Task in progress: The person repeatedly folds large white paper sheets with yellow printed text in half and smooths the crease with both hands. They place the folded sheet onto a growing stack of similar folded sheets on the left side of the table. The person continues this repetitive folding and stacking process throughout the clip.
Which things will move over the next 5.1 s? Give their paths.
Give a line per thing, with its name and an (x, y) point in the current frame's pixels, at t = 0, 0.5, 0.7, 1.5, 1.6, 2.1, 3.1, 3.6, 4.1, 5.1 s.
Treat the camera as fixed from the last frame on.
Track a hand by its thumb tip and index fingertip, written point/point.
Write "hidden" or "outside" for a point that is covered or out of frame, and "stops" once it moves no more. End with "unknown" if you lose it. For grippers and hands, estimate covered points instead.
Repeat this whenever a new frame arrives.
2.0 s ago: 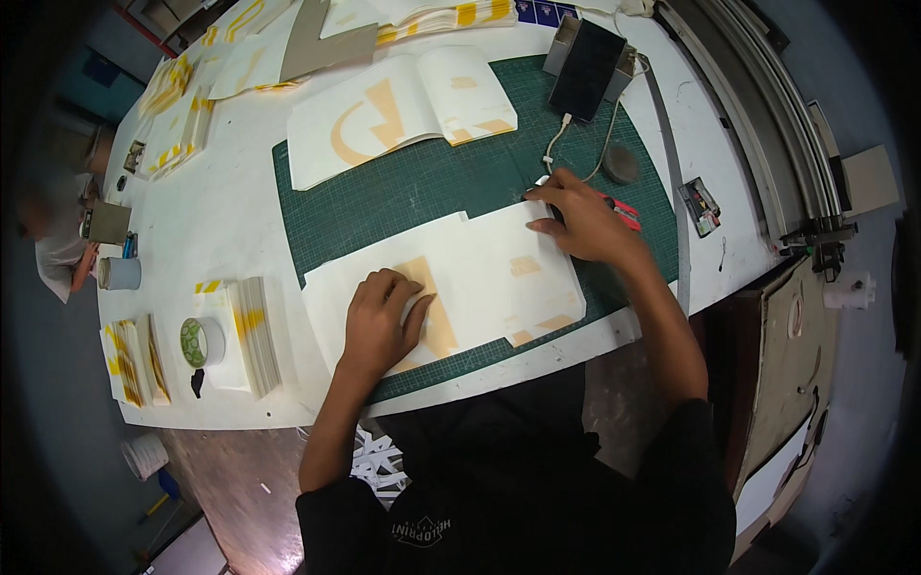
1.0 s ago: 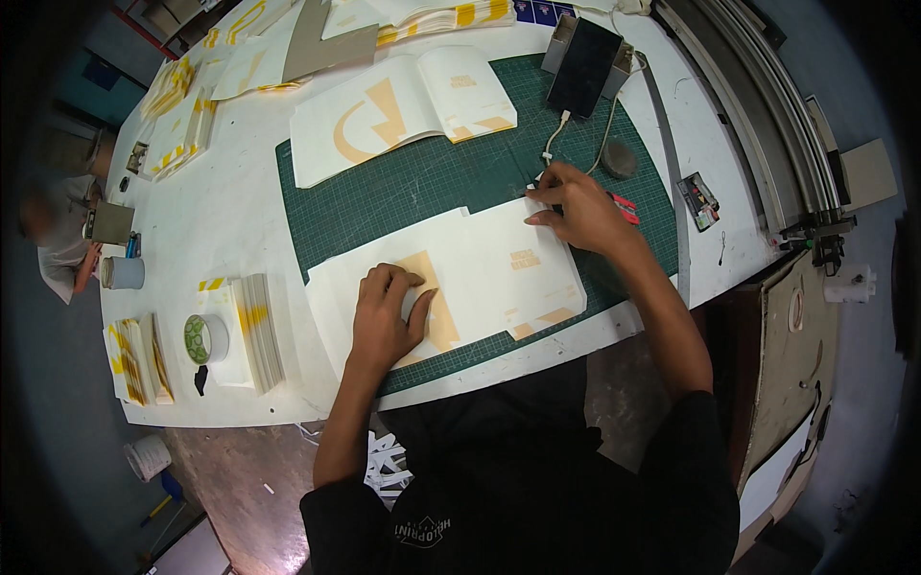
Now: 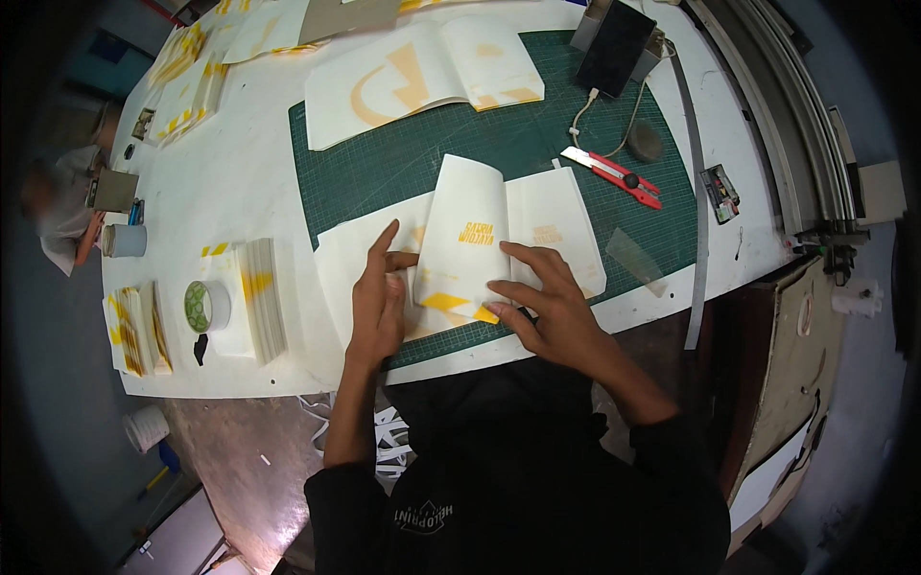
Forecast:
white paper sheet with yellow print: (446, 256) (440, 268) stops
left hand: (413, 269)/(399, 229) (429, 292)/(431, 283) (426, 296)/(431, 286) (424, 299)/(433, 286) (425, 298)/(433, 286) (426, 298)/(434, 285) (448, 325)/(437, 288) (450, 327)/(437, 285) (447, 328)/(433, 285) (447, 334)/(433, 288)
right hand: (499, 308)/(498, 289) (513, 301)/(511, 288) (515, 308)/(510, 287) (513, 306)/(509, 284) (513, 306)/(510, 284) (515, 307)/(518, 285) (523, 306)/(524, 281) (524, 306)/(525, 278) (523, 305)/(523, 280) (496, 252)/(507, 220)

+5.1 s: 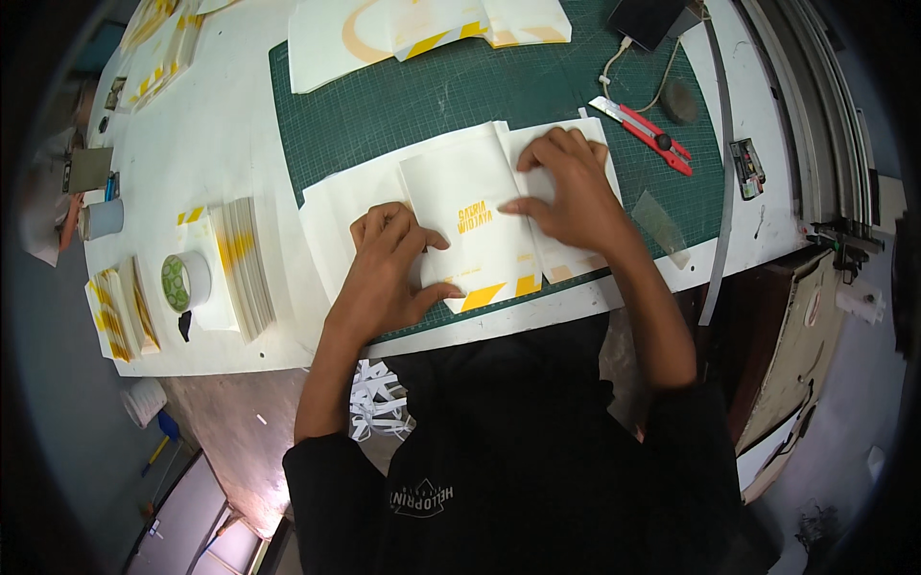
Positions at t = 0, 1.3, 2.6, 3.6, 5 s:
white paper sheet with yellow print: (439, 224) (440, 219) (436, 220) (436, 227) (431, 203)
clear plastic creasing strip: (661, 229) (662, 238) (503, 94) (671, 239) (671, 239)
left hand: (453, 297)/(438, 245) (452, 297)/(430, 203) (454, 294)/(444, 208) (450, 279)/(427, 183) (410, 255)/(374, 216)
right hand: (511, 206)/(526, 171) (647, 237)/(670, 228) (500, 108)/(497, 88) (566, 284)/(571, 250) (463, 293)/(449, 222)

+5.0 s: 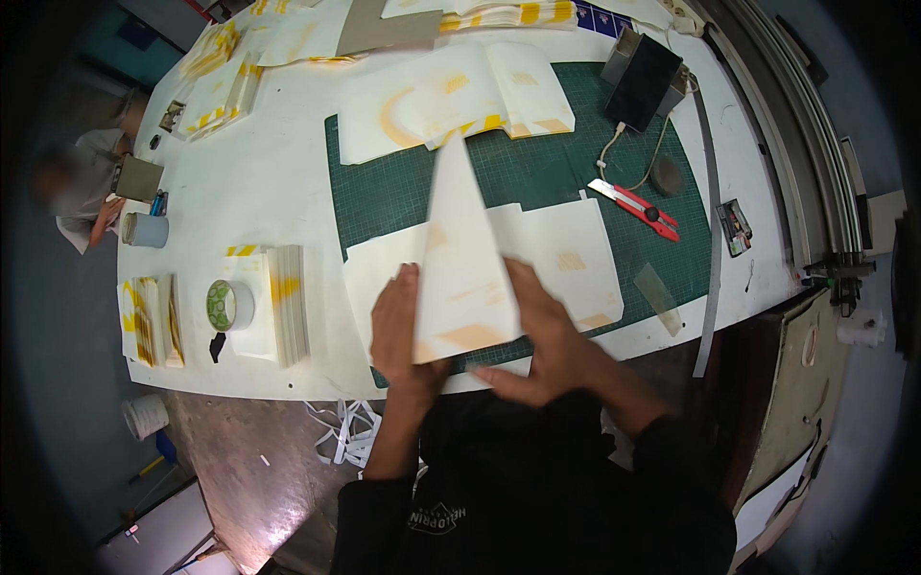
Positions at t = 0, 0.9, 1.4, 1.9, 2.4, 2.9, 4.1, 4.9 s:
white paper sheet with yellow print: (458, 266) (314, 124) (452, 100) stops
white paper sheet with yellow print: (525, 259) (525, 259) (525, 259) (525, 259) (514, 276) (502, 279) (475, 287) (475, 290)
left hand: (437, 308)/(412, 274) (338, 166)/(332, 129) (513, 139)/(503, 97) (518, 161)/(498, 102) (478, 306)/(472, 290) (475, 308)/(468, 295) (452, 303)/(438, 262) (454, 316)/(465, 304)
right hand: (479, 338)/(471, 280) (547, 100)/(545, 110) (559, 116)/(551, 115) (632, 241)/(641, 225) (602, 264)/(613, 243) (581, 221)/(577, 199) (530, 321)/(512, 296) (532, 329)/(535, 302)

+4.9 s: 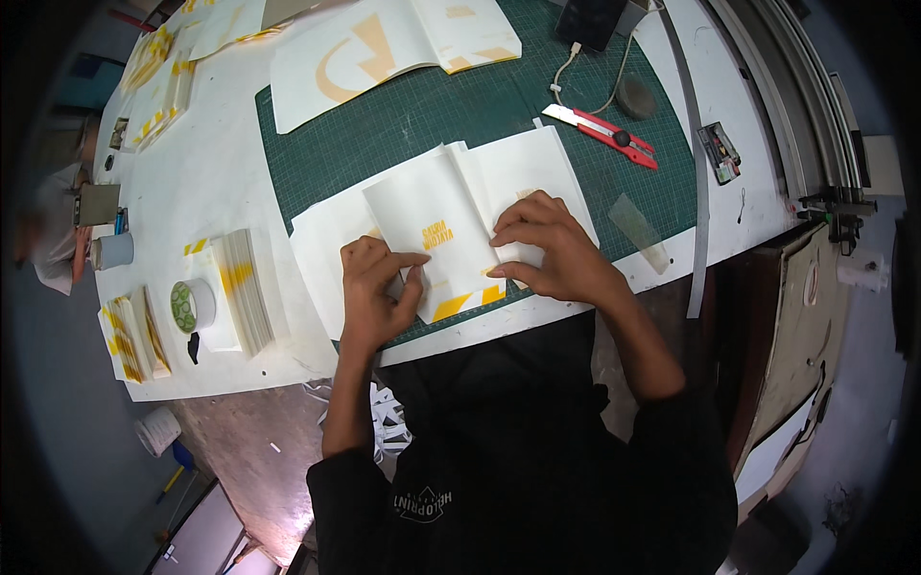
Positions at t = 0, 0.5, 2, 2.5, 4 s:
clear plastic creasing strip: (639, 233) (639, 233) (639, 233) (639, 233) (514, 261)
left hand: (412, 274)/(420, 260) (414, 272)/(423, 258) (436, 302)/(423, 259) (438, 303)/(425, 259) (436, 307)/(406, 223)
right hand: (498, 278)/(498, 248) (500, 278)/(503, 244) (507, 273)/(511, 240) (502, 259)/(511, 224) (522, 272)/(519, 253)

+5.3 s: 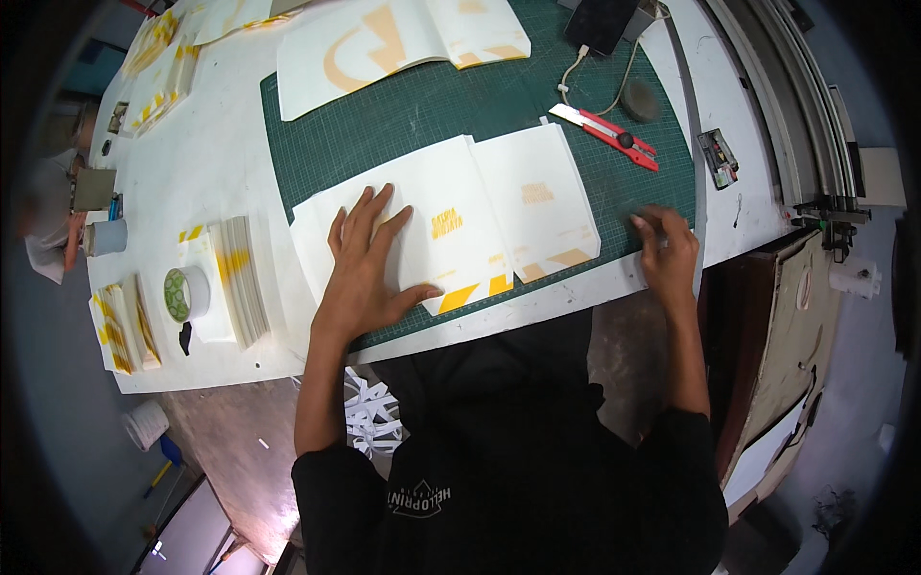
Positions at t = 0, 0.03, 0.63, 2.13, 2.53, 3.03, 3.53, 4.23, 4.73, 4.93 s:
white paper sheet with yellow print: (412, 237) (412, 237) (412, 232) (402, 25) (403, 29) (413, 21) (410, 33) (406, 38) stops
left hand: (432, 294)/(406, 209) (431, 294)/(405, 209) (431, 291)/(381, 193) (360, 93)/(332, 50) (406, 159)/(387, 123) (411, 45)/(410, 38) (439, 34)/(440, 14) (431, 40)/(443, 15) (412, 196)/(405, 179) (411, 235)/(401, 218)
right hand: (635, 225)/(637, 214) (637, 223)/(642, 210) (498, 288)/(497, 265) (526, 144)/(524, 110) (536, 171)/(527, 136) stops

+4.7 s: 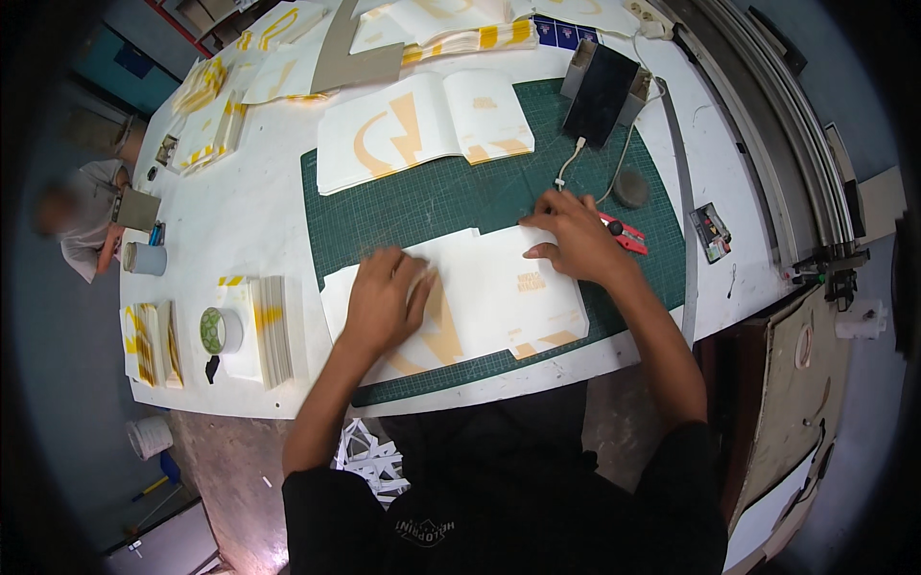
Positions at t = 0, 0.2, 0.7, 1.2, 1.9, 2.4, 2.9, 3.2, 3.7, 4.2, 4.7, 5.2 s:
white paper sheet with yellow print: (460, 302) (456, 300) (455, 299) (458, 297) (458, 300) (448, 306) (432, 314) (429, 309) stops
left hand: (426, 278)/(422, 263) (425, 311)/(417, 296) (428, 312)/(418, 294) (437, 309)/(423, 294) (431, 321)/(419, 293) (427, 323)/(413, 291) (419, 327)/(416, 311) (430, 331)/(422, 320) (432, 338)/(423, 328) stops
right hand: (534, 258)/(526, 228) (536, 257)/(529, 228) (539, 252)/(532, 221) (543, 245)/(539, 223) (546, 273)/(554, 253) (507, 346)/(486, 312) (497, 333)/(481, 321) (509, 334)/(511, 322) (494, 344)/(511, 329) (496, 344)/(510, 329) (502, 333)/(512, 324) (497, 349)/(513, 331)

